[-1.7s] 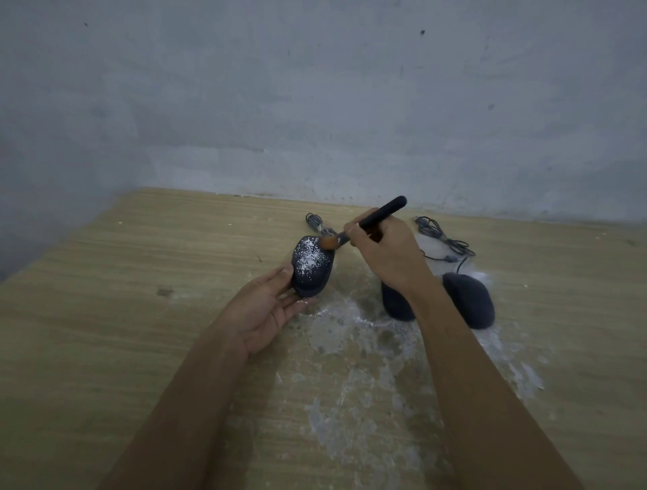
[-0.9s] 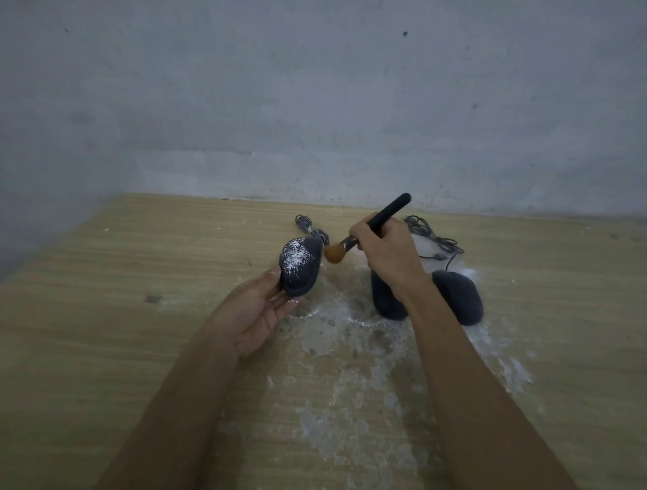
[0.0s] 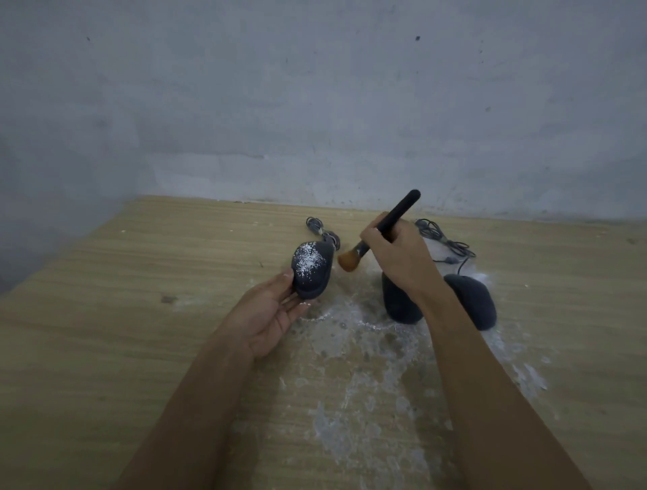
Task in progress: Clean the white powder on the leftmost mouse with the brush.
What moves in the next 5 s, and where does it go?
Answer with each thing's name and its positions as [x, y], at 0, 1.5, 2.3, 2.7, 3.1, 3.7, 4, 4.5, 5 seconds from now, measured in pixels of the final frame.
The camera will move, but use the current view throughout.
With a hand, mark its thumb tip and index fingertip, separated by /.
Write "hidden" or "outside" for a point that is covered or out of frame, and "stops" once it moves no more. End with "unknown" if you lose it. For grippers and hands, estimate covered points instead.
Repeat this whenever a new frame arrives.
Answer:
black wired computer mouse: [311, 269] [314, 271] [310, 268] [313, 268] [315, 270] [324, 274] [325, 275] [331, 277] [332, 280]
black-handled makeup brush: [381, 229] [367, 232] [361, 247] [382, 224] [372, 235] [380, 223] [357, 226] [376, 220] [361, 228]
left hand: [296, 272]/[311, 270] [299, 274]/[312, 269] [293, 269]/[307, 267] [297, 270]/[309, 270] [299, 274]/[313, 272] [308, 279]/[317, 274] [310, 278]/[318, 275] [315, 280]/[324, 276] [317, 284]/[324, 276]
right hand: [363, 228]/[361, 236] [350, 229]/[348, 238] [343, 248]/[344, 259] [364, 219]/[360, 226] [356, 231]/[354, 240] [363, 220]/[362, 229] [343, 222]/[341, 230] [359, 216]/[357, 221] [346, 225]/[345, 229]

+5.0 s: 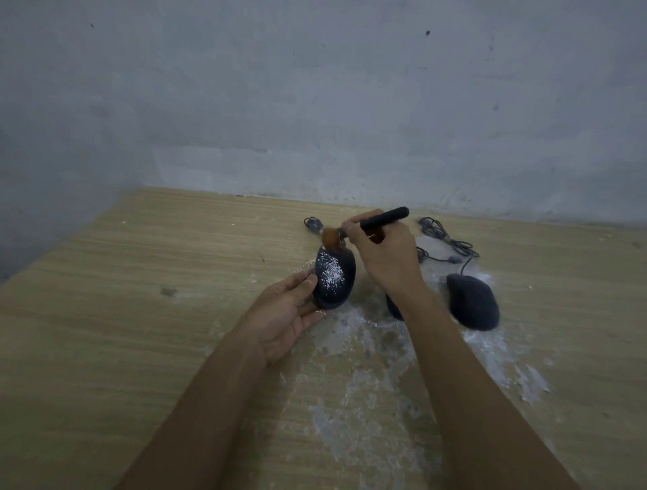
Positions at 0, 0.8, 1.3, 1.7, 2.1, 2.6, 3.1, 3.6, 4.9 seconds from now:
black wired computer mouse: [335, 277] [338, 275] [336, 274] [335, 275] [336, 277] [334, 271] [331, 270] [326, 268] [320, 265]
black-handled makeup brush: [365, 224] [374, 222] [370, 223] [351, 230] [350, 229] [377, 215] [360, 228] [373, 220] [371, 236]
left hand: [319, 280]/[327, 273] [322, 280]/[328, 269] [319, 276]/[328, 270] [318, 275]/[329, 272] [320, 277]/[330, 274] [319, 273]/[329, 271] [315, 270]/[326, 271] [311, 269]/[323, 269] [303, 268]/[316, 267]
right hand: [350, 221]/[348, 225] [357, 215]/[359, 216] [353, 219]/[355, 228] [335, 228]/[338, 236] [333, 226]/[335, 235] [359, 214]/[359, 226] [345, 226]/[342, 234] [354, 221]/[353, 229] [352, 237]/[353, 248]

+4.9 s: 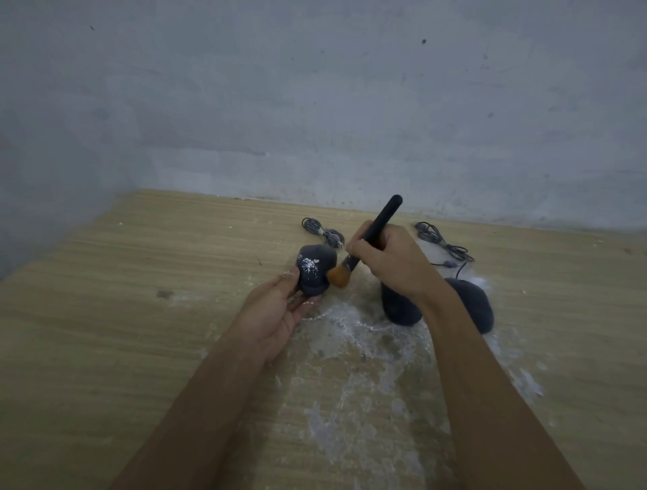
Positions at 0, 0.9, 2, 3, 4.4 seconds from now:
black wired computer mouse: [316, 269] [317, 269] [330, 276] [329, 284] [323, 277]
black-handled makeup brush: [367, 240] [357, 241] [355, 227] [331, 238] [335, 246]
left hand: [300, 271]/[313, 270] [301, 269]/[314, 270] [316, 279]/[318, 271] [314, 281]/[294, 260] [305, 275]/[320, 273]
right hand: [348, 241]/[349, 252] [339, 242]/[339, 253] [338, 225]/[338, 231] [312, 241]/[318, 247] [318, 254]/[319, 260]

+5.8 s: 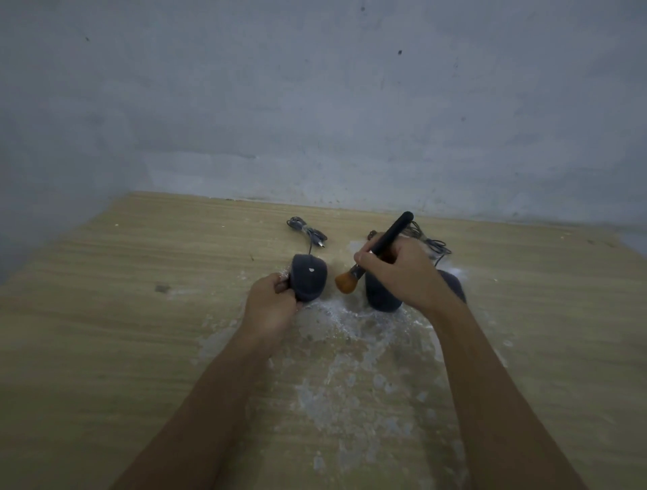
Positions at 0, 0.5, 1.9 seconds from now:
black wired computer mouse: [308, 277] [305, 282] [328, 285]
black-handled makeup brush: [375, 253] [402, 251] [515, 282]
left hand: [294, 297]/[303, 282] [276, 273]/[289, 282] [495, 355]/[481, 355]
right hand: [357, 252]/[359, 256] [383, 244]/[384, 250] [513, 284]/[519, 281]

